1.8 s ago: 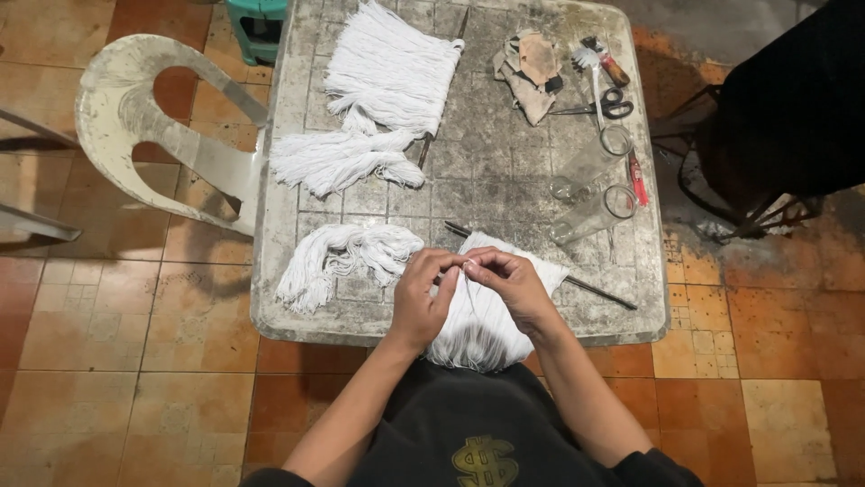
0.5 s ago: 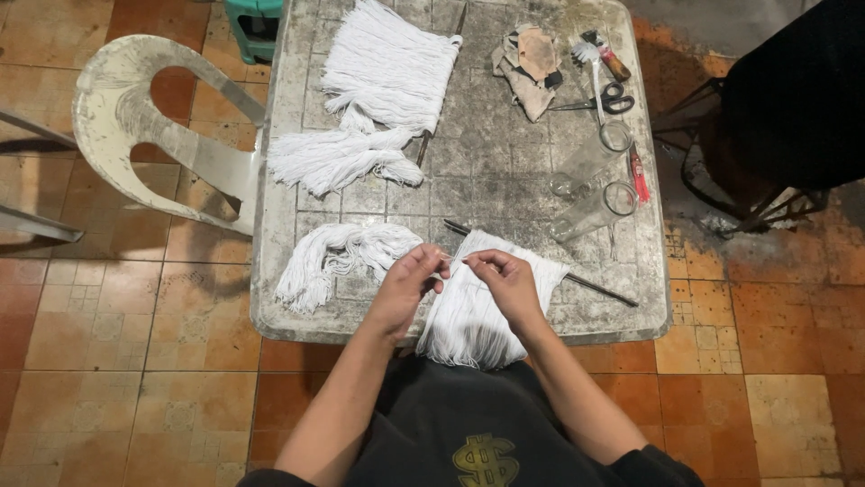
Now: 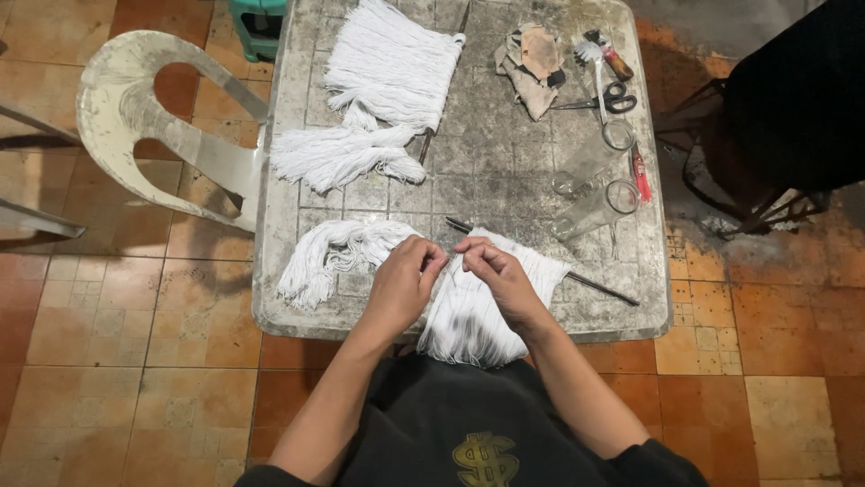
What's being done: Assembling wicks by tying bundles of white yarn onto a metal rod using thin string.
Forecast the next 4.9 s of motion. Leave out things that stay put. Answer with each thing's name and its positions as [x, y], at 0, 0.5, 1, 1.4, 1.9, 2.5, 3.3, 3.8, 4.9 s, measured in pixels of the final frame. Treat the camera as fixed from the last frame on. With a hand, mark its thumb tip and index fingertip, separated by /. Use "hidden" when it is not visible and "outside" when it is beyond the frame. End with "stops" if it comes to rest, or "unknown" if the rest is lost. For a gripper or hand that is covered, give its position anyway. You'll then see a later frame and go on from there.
thin white string: [453, 256] [451, 269] [494, 267] [481, 265] [431, 255] [422, 261] [472, 260] [501, 284] [460, 288]
left hand: [445, 259]/[439, 264] [448, 263]/[439, 268] [469, 287]/[477, 312] [412, 284]/[417, 298] [411, 260]/[409, 257] [401, 250]/[409, 246] [447, 242]/[467, 222] [382, 300]/[395, 291] [376, 302]/[372, 302]
right hand: [467, 254]/[465, 268] [451, 273]/[455, 293] [518, 232]/[486, 209] [525, 227]/[499, 219] [433, 252]/[432, 252] [423, 260]/[425, 262] [460, 267]/[460, 264] [542, 261]/[541, 263] [477, 281]/[484, 275]

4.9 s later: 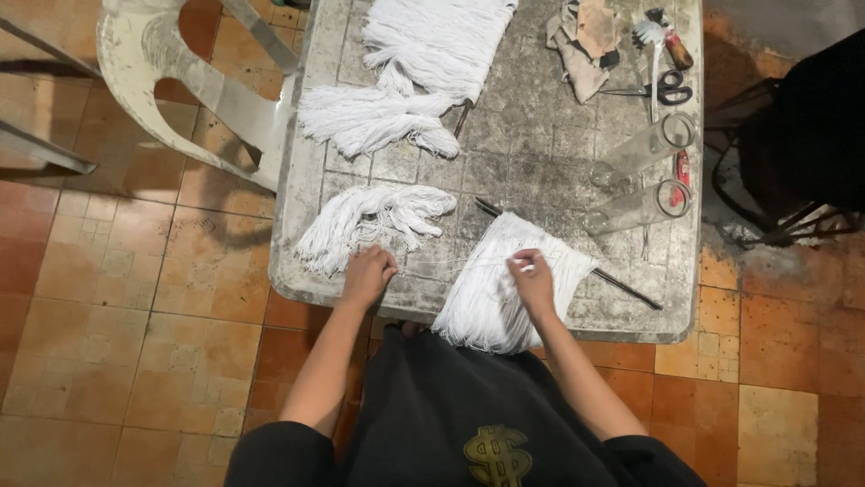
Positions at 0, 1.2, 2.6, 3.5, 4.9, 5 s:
thin white string: [487, 268] [496, 273] [485, 253] [499, 271] [513, 263] [513, 262]
left hand: [398, 273]/[393, 271] [488, 266]/[488, 267] [458, 269]/[464, 267] [522, 268]/[514, 251] [495, 245]/[502, 253] [494, 244]/[501, 252]
right hand: [507, 263]/[514, 257] [481, 283]/[482, 285] [491, 257]/[491, 252] [514, 268]/[517, 260] [523, 266]/[518, 269] [520, 267]/[518, 268]

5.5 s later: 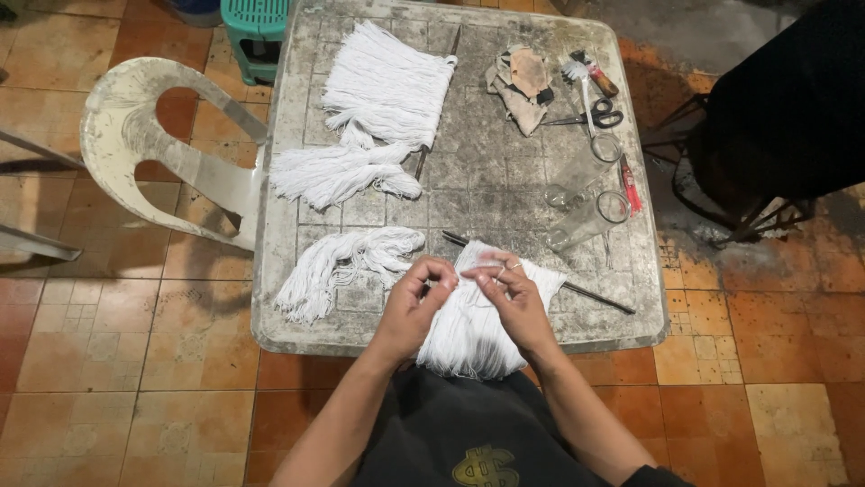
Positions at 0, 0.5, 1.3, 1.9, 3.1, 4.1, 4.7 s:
thin white string: [468, 276] [466, 275] [492, 276] [478, 279] [432, 251] [433, 241] [467, 253]
left hand: [451, 275]/[451, 282] [452, 282]/[450, 278] [488, 282]/[482, 275] [471, 288]/[465, 296] [391, 280]/[393, 272] [390, 243]/[395, 243] [452, 261]/[465, 248]
right hand: [478, 277]/[464, 272] [459, 293]/[461, 291] [516, 263]/[479, 240] [499, 258]/[475, 233] [427, 247]/[430, 241] [438, 235]/[440, 235] [467, 256]/[472, 243]

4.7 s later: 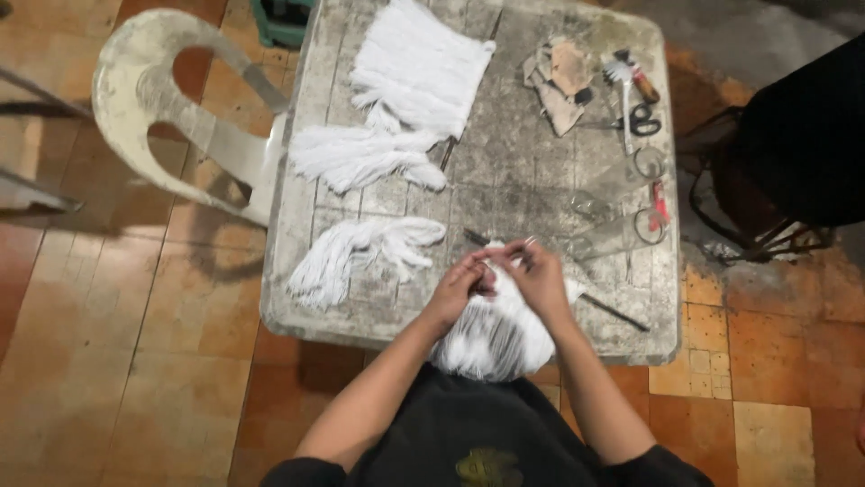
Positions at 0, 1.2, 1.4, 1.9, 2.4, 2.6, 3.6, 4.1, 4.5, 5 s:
thin white string: [497, 262] [449, 297] [475, 298] [488, 292] [489, 296] [490, 295] [490, 294] [594, 270] [542, 276] [485, 264]
left hand: [481, 269]/[494, 256] [438, 312]/[434, 314] [444, 272]/[450, 262] [476, 304]/[472, 297] [480, 313]/[474, 303] [480, 314]/[475, 304] [491, 304]/[481, 267] [447, 312]/[451, 317] [404, 300]/[405, 291] [392, 263]/[390, 260]
right hand: [498, 266]/[504, 253] [438, 322]/[434, 306] [450, 301]/[447, 302] [486, 297]/[480, 287] [482, 297]/[475, 292] [475, 301]/[474, 294] [483, 294]/[479, 294] [650, 241]/[649, 250] [654, 253]/[654, 260] [581, 278]/[584, 270]

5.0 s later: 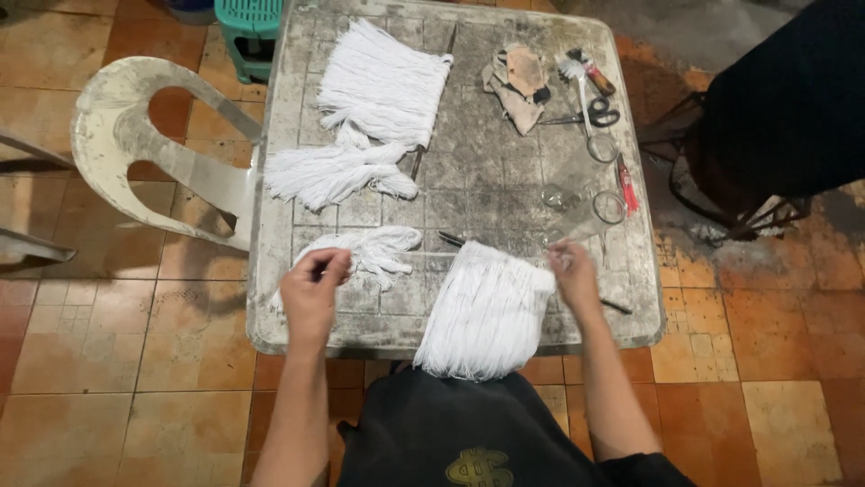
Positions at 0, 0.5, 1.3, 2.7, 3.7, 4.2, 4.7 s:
thin white string: [446, 253] [470, 254] [436, 279] [470, 267] [477, 265] [488, 273] [474, 284]
left hand: [350, 255]/[348, 254] [426, 254]/[430, 252] [437, 271]/[440, 272] [458, 262]/[459, 267] [446, 280]/[443, 276] [473, 297]/[480, 320] [433, 303]/[436, 327]
right hand: [545, 259]/[547, 252] [505, 233]/[482, 234] [439, 290]/[445, 282] [471, 269]/[469, 273] [458, 281]/[463, 288] [515, 244]/[483, 220] [499, 257]/[484, 243]

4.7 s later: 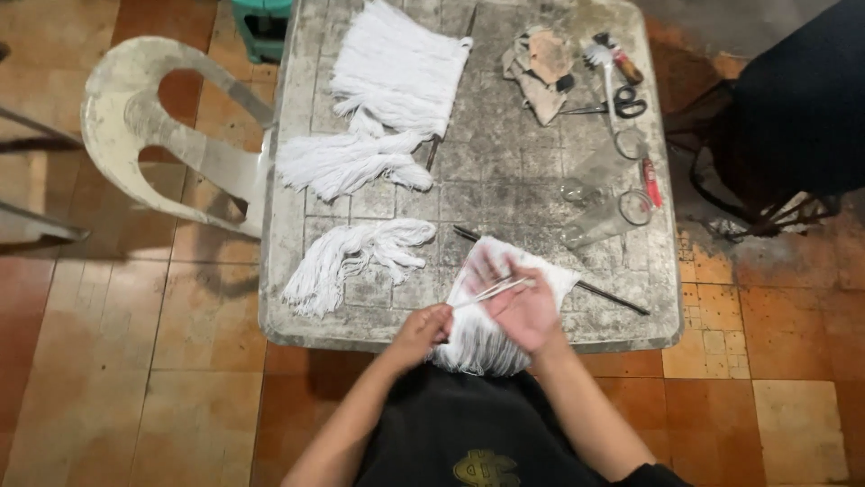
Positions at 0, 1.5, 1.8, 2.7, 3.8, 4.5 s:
thin white string: [492, 291] [439, 246] [442, 250] [489, 272] [468, 294] [476, 294]
left hand: [448, 307]/[451, 332] [423, 239]/[421, 239] [428, 244]/[427, 246] [444, 243]/[450, 230] [435, 302]/[442, 304] [473, 307]/[471, 300]
right hand: [519, 265]/[505, 250] [440, 245]/[437, 249] [439, 247]/[435, 252] [468, 296]/[466, 296] [461, 302]/[460, 302] [479, 287]/[470, 285]

